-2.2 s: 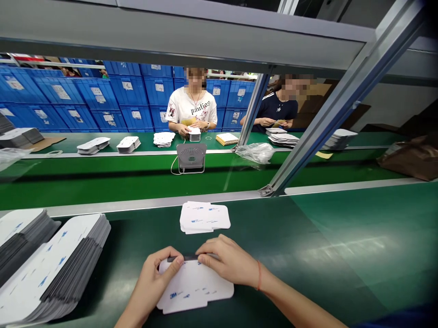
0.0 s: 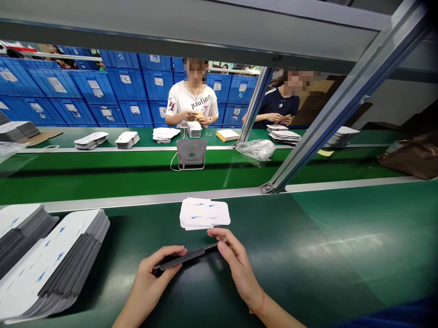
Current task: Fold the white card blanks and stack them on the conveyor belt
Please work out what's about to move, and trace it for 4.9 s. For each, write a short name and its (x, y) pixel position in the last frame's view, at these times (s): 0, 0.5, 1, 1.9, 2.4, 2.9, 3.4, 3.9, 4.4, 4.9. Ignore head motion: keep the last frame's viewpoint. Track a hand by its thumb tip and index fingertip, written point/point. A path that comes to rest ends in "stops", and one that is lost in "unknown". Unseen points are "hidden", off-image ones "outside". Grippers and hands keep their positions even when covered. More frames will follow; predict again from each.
left hand: (179, 260)/(183, 251) (182, 257)/(186, 253) (182, 245)/(180, 239) (181, 289)/(183, 295) (181, 282)/(183, 294) (178, 282)/(183, 275) (185, 279)/(185, 272) (185, 279)/(185, 276) (170, 284)/(177, 279) (173, 285)/(177, 277)
right hand: (217, 241)/(210, 231) (216, 229)/(206, 240) (203, 281)/(197, 280) (199, 285)/(201, 295) (197, 286)/(198, 291) (198, 287)/(191, 259) (199, 284)/(189, 256) (203, 282)/(189, 255) (205, 280)/(189, 257) (189, 289)/(183, 256)

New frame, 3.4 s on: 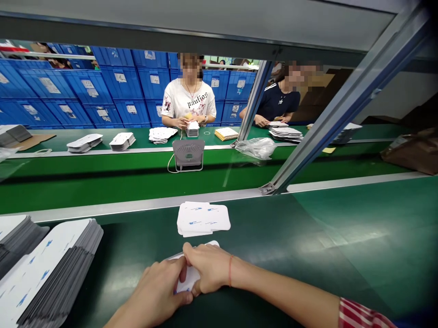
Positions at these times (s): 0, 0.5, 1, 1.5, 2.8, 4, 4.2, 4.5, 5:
left hand: (183, 292)/(183, 284) (183, 292)/(183, 288) (167, 298)/(174, 292) (170, 299)/(174, 289) (185, 298)/(182, 281) (173, 284)/(172, 275) (176, 258)/(180, 252) (172, 251)/(172, 260) (162, 263)/(162, 261)
right hand: (198, 296)/(186, 266) (203, 294)/(187, 264) (205, 292)/(187, 267) (188, 302)/(180, 265) (200, 295)/(189, 262) (198, 294)/(203, 268) (212, 256)/(219, 255) (216, 252)/(216, 231) (209, 249)/(197, 253)

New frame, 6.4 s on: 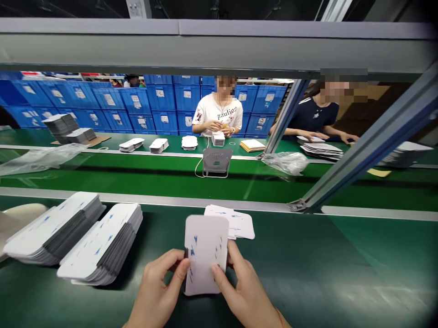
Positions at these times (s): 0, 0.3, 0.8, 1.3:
bunch of white card blanks: (206, 255) (180, 258) (89, 239) (96, 239)
left hand: (189, 259)/(190, 267) (162, 251)/(164, 236) (91, 227)/(86, 222) (88, 226)/(89, 222)
right hand: (213, 263)/(209, 247) (190, 268)/(191, 236) (228, 258)/(224, 240) (242, 256)/(234, 242)

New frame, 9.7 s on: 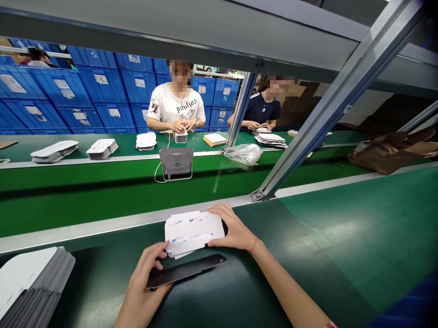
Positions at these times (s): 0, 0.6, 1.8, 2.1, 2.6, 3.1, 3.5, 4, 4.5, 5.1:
bunch of white card blanks: (186, 271) (184, 264) (182, 298) (184, 301) (181, 303) (183, 303) (182, 310) (188, 324) (188, 327) (187, 321)
left hand: (170, 270)/(170, 248) (162, 265)/(157, 262) (178, 299)/(181, 296) (180, 299)/(180, 292) (179, 305)/(181, 300) (181, 306)/(185, 300) (183, 307)/(186, 303) (176, 301)/(178, 290) (167, 289)/(170, 302) (163, 288)/(169, 297)
right hand: (208, 247)/(206, 213) (217, 249)/(207, 234) (208, 262)/(200, 274) (206, 283)/(198, 277) (200, 291)/(191, 296) (202, 287)/(193, 288) (200, 296)/(190, 303) (194, 286)/(195, 294) (194, 283)/(194, 294) outside/(178, 287)

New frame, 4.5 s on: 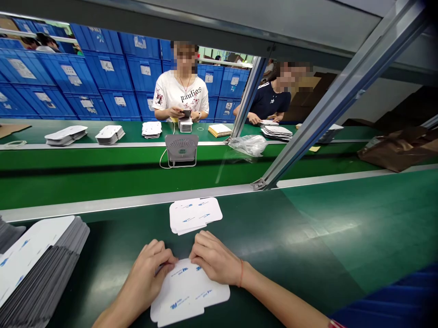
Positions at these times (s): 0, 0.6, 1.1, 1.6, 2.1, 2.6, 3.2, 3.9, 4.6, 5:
bunch of white card blanks: (189, 290) (188, 284) (187, 281) (187, 281) (188, 279) (188, 279) (190, 278) (188, 280) stops
left hand: (170, 258)/(173, 269) (167, 257)/(173, 265) (169, 253)/(175, 260) (170, 255)/(176, 260) (165, 275)/(179, 263) (164, 286)/(181, 259) (167, 285)/(185, 262) (170, 283)/(183, 262) (169, 288)/(184, 268) (171, 287)/(186, 266)
right hand: (195, 255)/(195, 264) (173, 314)/(181, 256) (172, 324)/(184, 256) (172, 322)/(184, 260) (170, 320)/(182, 259) (172, 314)/(181, 260) (182, 299)/(182, 261) (194, 288)/(182, 261) (194, 286)/(179, 265) (198, 280)/(182, 265)

